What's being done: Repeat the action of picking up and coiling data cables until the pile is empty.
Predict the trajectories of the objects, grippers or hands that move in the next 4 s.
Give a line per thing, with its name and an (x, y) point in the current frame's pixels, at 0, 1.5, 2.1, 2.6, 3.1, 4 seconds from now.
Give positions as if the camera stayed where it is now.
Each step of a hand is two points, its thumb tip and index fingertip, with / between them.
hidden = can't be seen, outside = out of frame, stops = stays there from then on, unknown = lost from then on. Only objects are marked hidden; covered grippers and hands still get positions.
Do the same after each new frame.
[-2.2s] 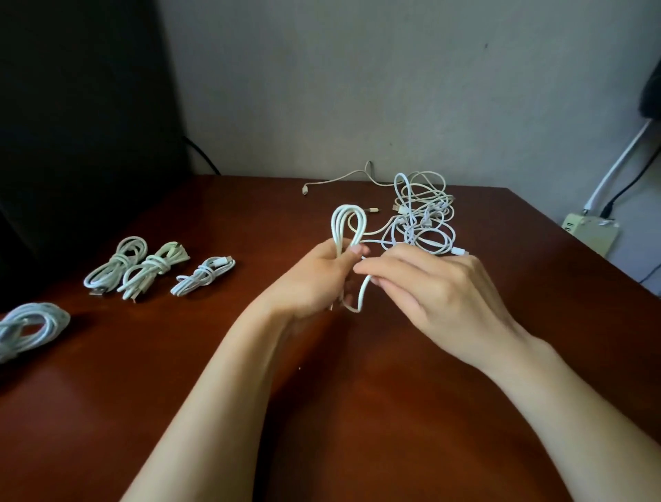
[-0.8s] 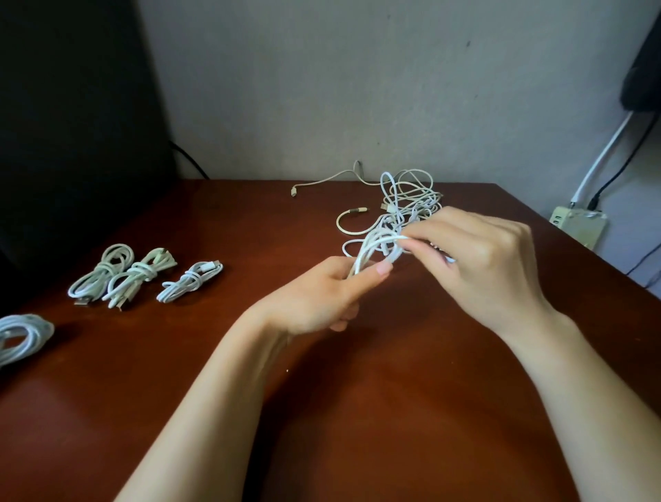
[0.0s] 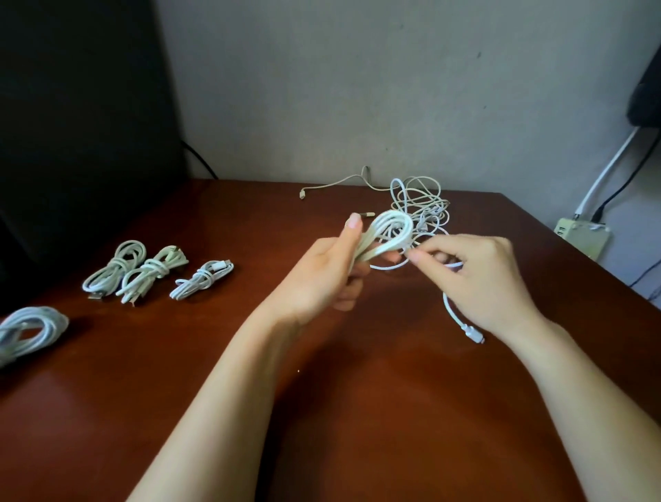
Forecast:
off-white data cable: (372, 243) (415, 270) (344, 251) (318, 244) (337, 258) (404, 290)
left hand: (362, 210)/(405, 259) (400, 236)/(421, 300) (332, 238)/(334, 279) (305, 228)/(320, 258) (324, 248)/(321, 282) (407, 266)/(389, 321)
right hand: (414, 249)/(412, 258) (413, 249)/(404, 255) (371, 295)/(361, 285) (358, 314)/(344, 307) (371, 286)/(366, 292) (405, 251)/(399, 266)

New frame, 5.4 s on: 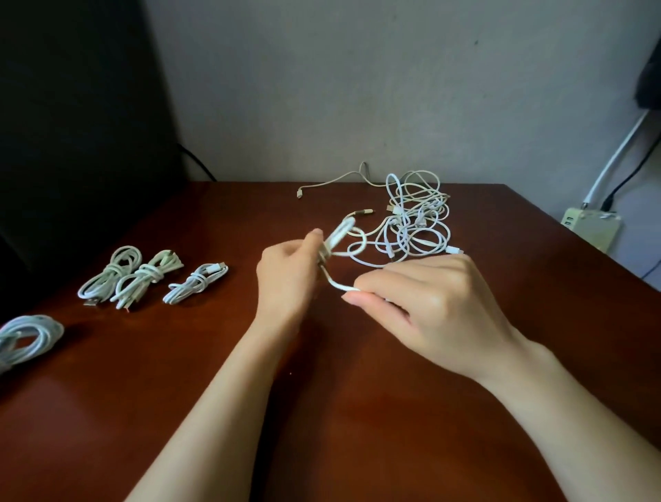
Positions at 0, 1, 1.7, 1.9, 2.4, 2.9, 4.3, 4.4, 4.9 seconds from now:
off-white data cable: (328, 248) (406, 295) (336, 244) (344, 252) (383, 261) (384, 255) (394, 281) (398, 280) (382, 255)
left hand: (318, 230)/(323, 268) (412, 261)/(368, 310) (329, 235)/(334, 248) (333, 233)/(342, 267) (384, 256)/(386, 274) (384, 256)/(393, 254) (420, 277)/(408, 282) (417, 271)/(411, 275) (371, 250)/(383, 268)
right hand: (351, 280)/(366, 288) (398, 239)/(405, 268) (365, 265)/(372, 264) (358, 274)/(360, 261) (395, 224)/(387, 236) (405, 216)/(388, 231) (393, 237)/(391, 250) (397, 235)/(392, 250) (391, 248)/(382, 241)

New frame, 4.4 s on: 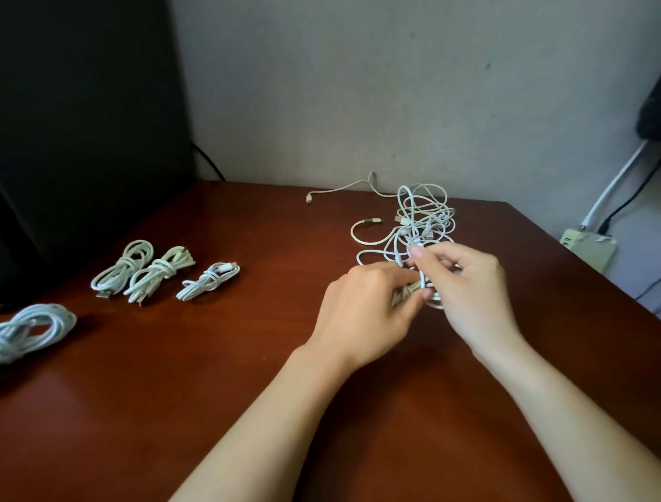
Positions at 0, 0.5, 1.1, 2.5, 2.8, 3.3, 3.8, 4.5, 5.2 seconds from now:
off-white data cable: (411, 290) (397, 264) (390, 283) (388, 280) (405, 284) (395, 275) (399, 278) (392, 272) (381, 291)
left hand: (432, 282)/(424, 286) (386, 259)/(396, 277) (387, 274)/(404, 285) (384, 270)/(394, 272) (403, 273)/(414, 284) (395, 249)/(395, 292) (406, 251)/(397, 303) (389, 249)/(376, 304) (390, 240)/(398, 300)
right hand: (412, 246)/(408, 261) (406, 258)/(400, 251) (412, 261)/(398, 268) (418, 253)/(397, 264) (418, 244)/(412, 247) (403, 265)/(394, 253) (409, 262)/(392, 248) (398, 258)/(410, 286) (389, 268)/(397, 294)

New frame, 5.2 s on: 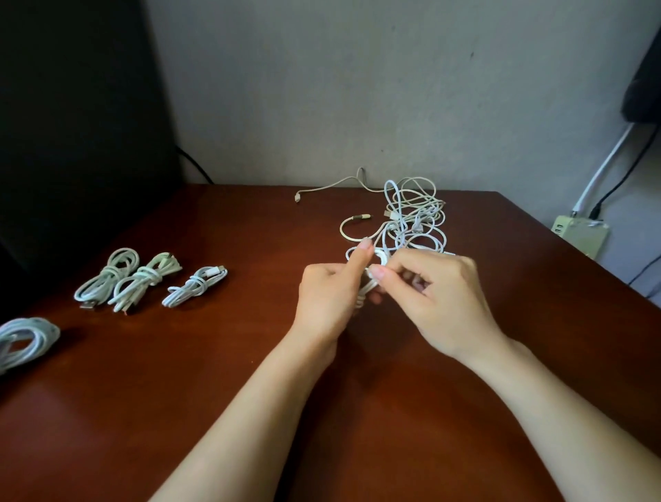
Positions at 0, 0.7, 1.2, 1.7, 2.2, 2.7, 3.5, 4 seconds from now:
off-white data cable: (367, 288) (360, 308) (403, 259) (389, 274) (386, 272) (389, 260) (388, 273) (393, 271)
left hand: (374, 235)/(384, 296) (378, 246)/(389, 284) (404, 276)/(414, 271) (394, 303)/(391, 308) (397, 277)/(398, 297) (394, 258)/(398, 286) (382, 256)/(397, 287) (394, 287)/(388, 277)
right hand: (373, 264)/(383, 289) (374, 265)/(388, 292) (433, 227)/(442, 248) (410, 240)/(421, 265) (404, 241)/(416, 270) (409, 235)/(412, 268) (402, 244)/(396, 248) (406, 248)/(399, 245)

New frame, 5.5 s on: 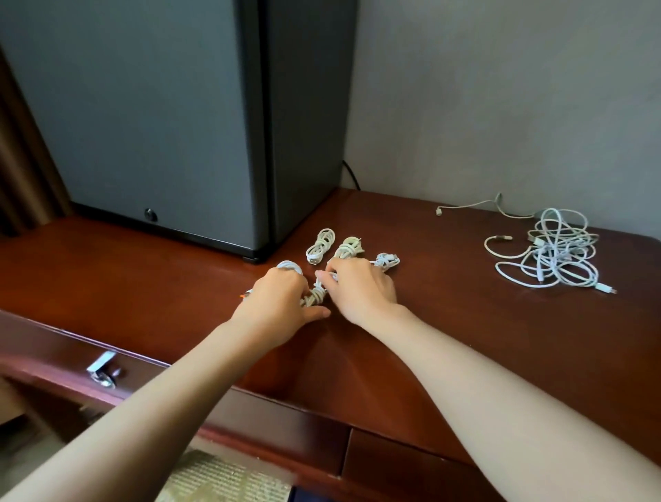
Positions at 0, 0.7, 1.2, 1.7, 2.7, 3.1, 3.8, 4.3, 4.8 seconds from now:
off-white data cable: (316, 293) (269, 298) stops
long white data cable: (550, 259) (550, 259) (550, 259) (550, 259) (553, 261) (567, 256) (555, 263) (569, 246) (544, 270)
left hand: (330, 307)/(303, 295) (452, 268)/(438, 270) (543, 295)/(544, 275) (547, 299)/(532, 277) (508, 222)/(525, 239) (499, 216)/(514, 231) (510, 227)/(530, 235) (473, 222)/(494, 228) (519, 225)/(540, 235)
right hand: (319, 264)/(327, 266) (442, 250)/(443, 252) (572, 278)/(563, 284) (556, 302)/(534, 272) (602, 263)/(596, 258) (642, 249)/(653, 250) (568, 285)/(604, 268) (623, 260)/(653, 263) (574, 281)/(575, 280)

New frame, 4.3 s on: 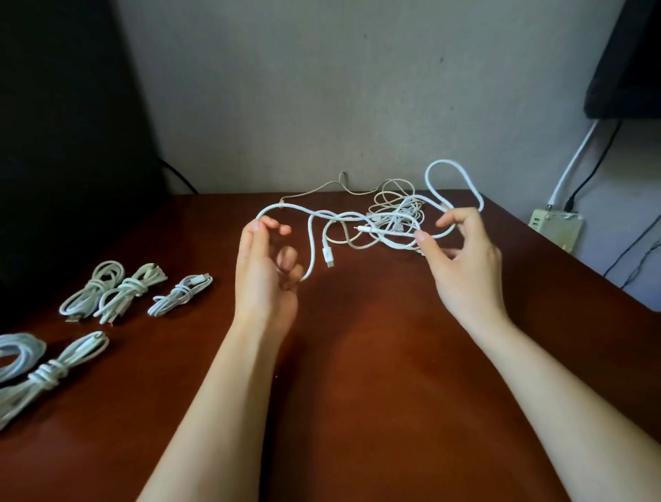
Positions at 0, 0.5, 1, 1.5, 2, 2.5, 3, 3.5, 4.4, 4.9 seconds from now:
long white data cable: (377, 223) (357, 256) (328, 239) (329, 242) (372, 281) (410, 262) (385, 237) (369, 264) (403, 245) (374, 282)
left hand: (261, 220)/(277, 224) (304, 216)/(322, 224) (240, 232)/(252, 232) (259, 213)/(268, 218) (324, 220)/(337, 231) (342, 233)/(342, 252) (303, 232)/(311, 247) (284, 226)/(307, 239) (384, 260)/(388, 271) (248, 231)/(257, 236)
right hand: (416, 230)/(439, 228) (370, 268)/(376, 263) (371, 292)/(362, 291) (417, 252)/(407, 245) (387, 241)/(380, 263) (427, 217)/(426, 237) (430, 230)/(424, 253) (364, 293)/(378, 296) (411, 230)/(403, 259) (413, 262)/(426, 282)

